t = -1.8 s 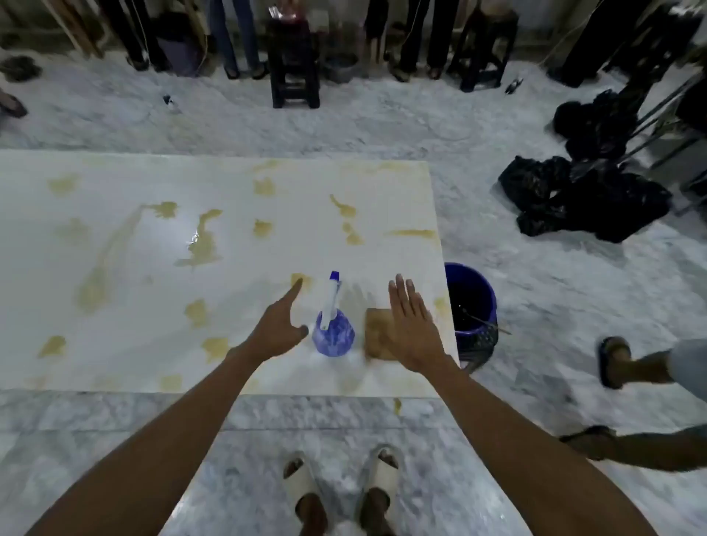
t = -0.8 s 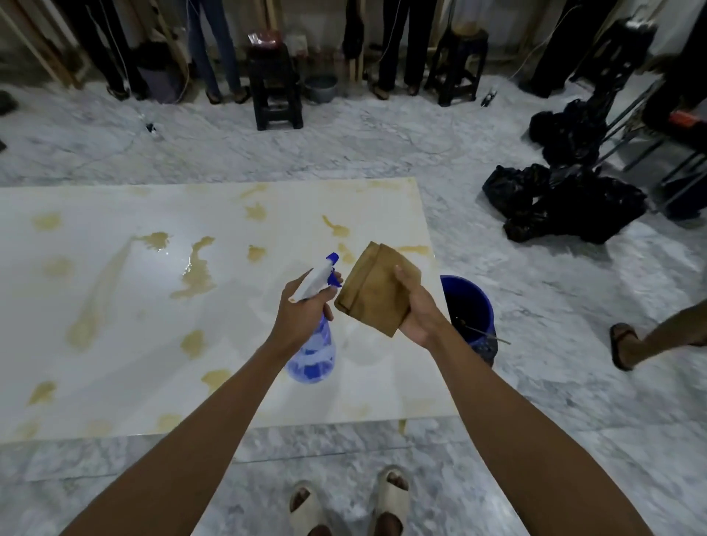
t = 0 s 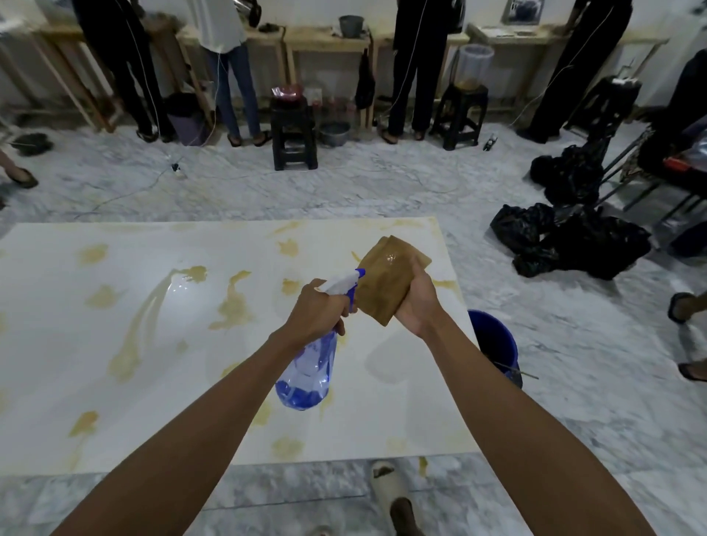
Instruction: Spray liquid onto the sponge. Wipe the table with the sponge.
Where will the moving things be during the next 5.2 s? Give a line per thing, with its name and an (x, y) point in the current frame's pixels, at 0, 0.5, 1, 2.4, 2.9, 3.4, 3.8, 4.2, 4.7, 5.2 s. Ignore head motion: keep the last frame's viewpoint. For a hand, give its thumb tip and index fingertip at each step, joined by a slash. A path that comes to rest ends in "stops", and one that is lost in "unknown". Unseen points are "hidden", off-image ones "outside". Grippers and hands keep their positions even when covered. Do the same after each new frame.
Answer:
blue spray bottle with white head: (315, 351) (352, 300) (356, 291) (353, 385) (321, 310) (304, 350) (296, 391) (279, 327) (257, 352) (217, 445)
flat yellow-brown sponge cloth: (388, 279) (397, 258) (398, 252) (423, 345) (363, 243) (375, 304) (383, 359) (358, 266) (326, 305) (323, 406)
left hand: (349, 296)/(346, 315) (369, 265)/(370, 273) (373, 250)/(372, 267) (373, 326)/(376, 343) (328, 272)/(334, 278) (323, 305)/(327, 314) (319, 338)/(323, 350) (295, 287)/(303, 292) (273, 308)/(283, 315) (249, 381)/(256, 392)
right hand: (415, 258)/(381, 263) (410, 237)/(389, 251) (406, 233)/(393, 246) (416, 337)/(405, 340) (349, 253)/(348, 240) (358, 317)/(359, 298) (364, 364)/(362, 357) (355, 253)/(348, 262) (309, 324)/(312, 304) (303, 428)/(307, 399)

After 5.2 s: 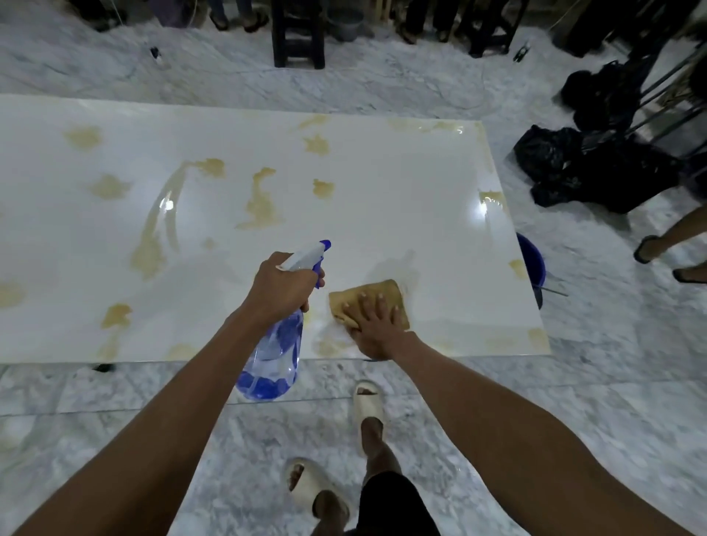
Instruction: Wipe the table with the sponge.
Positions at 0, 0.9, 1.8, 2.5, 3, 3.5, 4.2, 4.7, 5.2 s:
blue spray bottle with white head: (283, 332) (251, 174) (220, 273) (217, 188) (209, 166) (219, 171) (177, 213) (128, 287) (148, 268)
flat yellow-brown sponge cloth: (369, 307) (328, 122) (319, 269) (294, 135) (270, 118) (311, 127) (265, 193) (252, 284) (308, 200)
left hand: (313, 269)/(320, 281) (269, 121)/(276, 139) (254, 219)/(260, 237) (247, 125)/(248, 154) (225, 121)/(225, 129) (231, 125)/(233, 134) (191, 169)/(200, 172) (156, 231)/(177, 234) (179, 215)/(202, 212)
right hand: (348, 327)/(349, 301) (311, 118)/(312, 120) (294, 282)/(295, 263) (315, 107)/(293, 117) (288, 89)/(267, 100) (306, 104)/(304, 121) (241, 208)/(243, 189) (225, 302)/(230, 281) (308, 194)/(298, 200)

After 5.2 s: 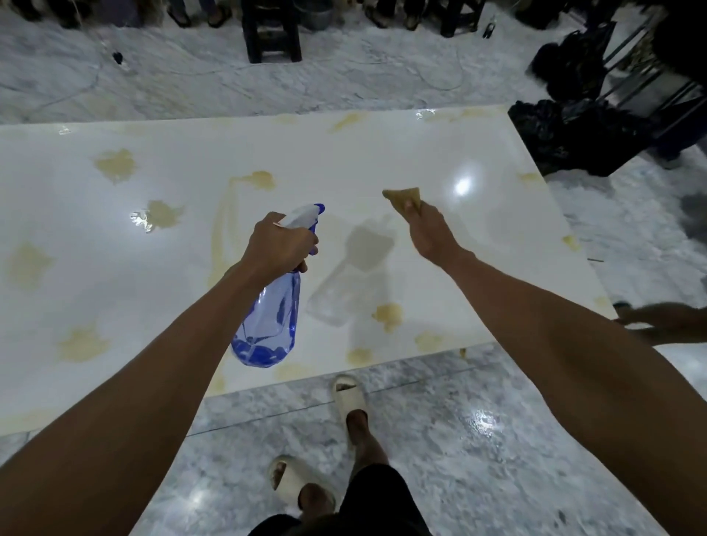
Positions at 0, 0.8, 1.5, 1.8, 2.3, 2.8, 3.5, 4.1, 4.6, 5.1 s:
blue spray bottle with white head: (277, 296) (230, 348) (159, 232) (173, 199) (173, 180) (158, 161) (104, 278) (83, 244) (79, 297) (20, 374)
flat yellow-brown sponge cloth: (405, 206) (330, 304) (249, 139) (245, 123) (243, 121) (261, 109) (255, 246) (226, 145) (223, 246) (222, 338)
left hand: (309, 239)/(313, 231) (262, 282)/(271, 279) (184, 158)/(191, 171) (200, 128)/(202, 151) (198, 123)/(202, 140) (171, 105)/(181, 111) (126, 221)/(140, 224) (101, 185)/(124, 190) (98, 243)/(115, 232) (58, 301)/(73, 291)
right hand: (408, 200)/(391, 207) (309, 303)/(306, 298) (273, 110)/(246, 119) (259, 90)/(238, 104) (259, 88)/(237, 101) (237, 102)/(253, 107) (228, 264)/(240, 243) (216, 131)/(215, 144) (198, 266)/(201, 242) (195, 349)/(208, 338)

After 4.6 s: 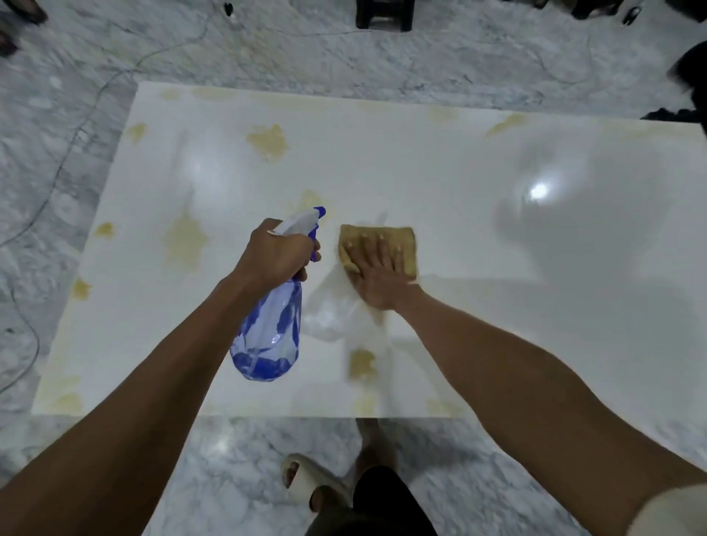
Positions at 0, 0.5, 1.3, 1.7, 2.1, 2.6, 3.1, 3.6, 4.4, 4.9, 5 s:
blue spray bottle with white head: (277, 305) (259, 403) (197, 217) (185, 177) (184, 153) (161, 183) (130, 288) (125, 172) (68, 320) outside outside
flat yellow-brown sponge cloth: (379, 252) (383, 360) (308, 121) (282, 99) (298, 97) (298, 143) (297, 278) (265, 87) (248, 270) (215, 329) (202, 313)
left hand: (301, 248)/(315, 237) (306, 331)/(319, 320) (231, 141)/(245, 154) (215, 115)/(223, 118) (206, 86)/(216, 92) (174, 118)/(193, 133) (159, 224)/(176, 218) (140, 112)/(160, 121) (94, 261)/(120, 253) outside/(7, 250) outside
right hand: (352, 270)/(354, 243) (360, 370)/(362, 354) (342, 87)/(310, 92) (304, 56)/(273, 69) (307, 56)/(294, 79) (272, 158)/(274, 139) (271, 285)/(287, 267) (239, 70)/(250, 84) (218, 288)/(224, 259) (183, 344)/(201, 327) (167, 292)/(187, 299)

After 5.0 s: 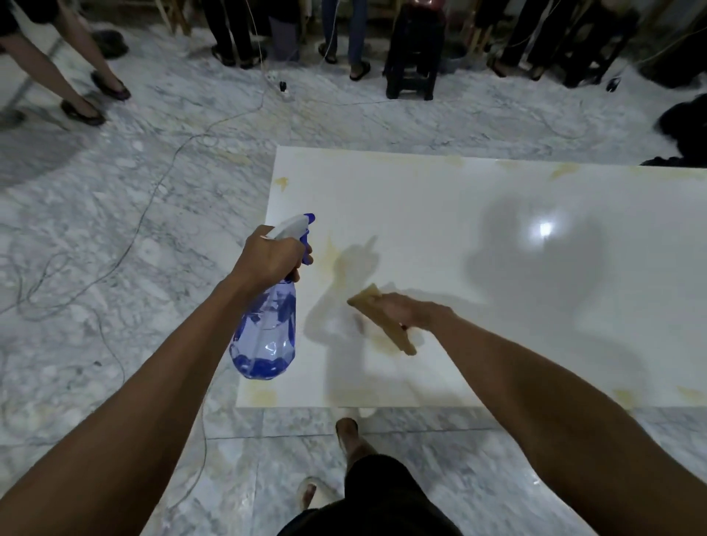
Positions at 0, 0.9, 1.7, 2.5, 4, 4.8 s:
blue spray bottle with white head: (271, 306) (258, 261) (225, 397) (201, 297) (207, 183) (194, 273)
flat yellow-brown sponge cloth: (382, 317) (338, 244) (381, 342) (303, 219) (294, 154) (284, 226)
left hand: (301, 252)/(309, 243) (274, 219)/(283, 217) (262, 328)/(278, 327) (230, 220)/(245, 225) (225, 155)/(230, 156) (209, 239)/(219, 240)
right hand: (363, 300)/(361, 308) (321, 268)/(318, 241) (383, 326)/(366, 324) (330, 195)/(308, 193) (273, 158)/(285, 148) (258, 235)/(268, 223)

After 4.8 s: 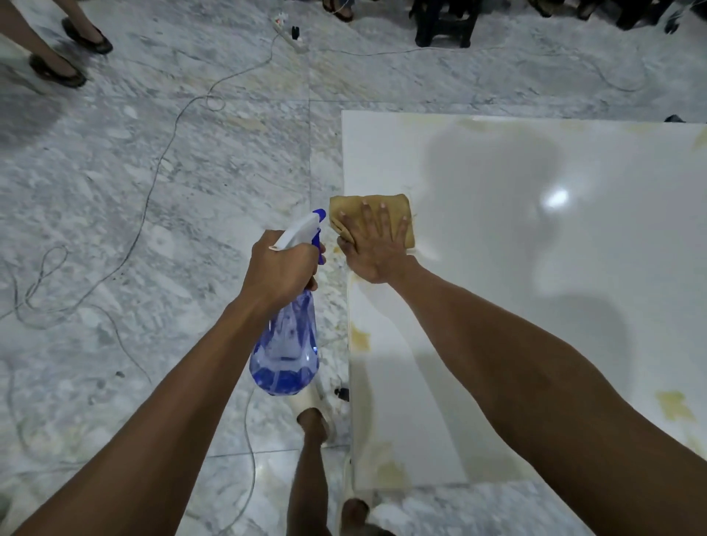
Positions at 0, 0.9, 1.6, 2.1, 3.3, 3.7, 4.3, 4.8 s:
blue spray bottle with white head: (288, 313) outside outside (239, 485) (247, 163) (250, 189) (266, 221) (277, 319)
flat yellow-brown sponge cloth: (372, 222) (382, 422) outside (408, 251) (360, 120) (359, 131) (364, 159) (368, 225)
left hand: (304, 258)/(320, 259) outside outside (303, 370)/(346, 326) (266, 112)/(277, 130) (267, 137)/(274, 152) (281, 168)/(286, 181) (292, 260)/(298, 264)
right hand: (341, 237)/(346, 218) (346, 445)/(350, 401) outside/(372, 481) (509, 210)/(418, 203) (331, 124)/(351, 121) (338, 111)/(363, 98) (339, 141)/(366, 114) (342, 208)/(371, 179)

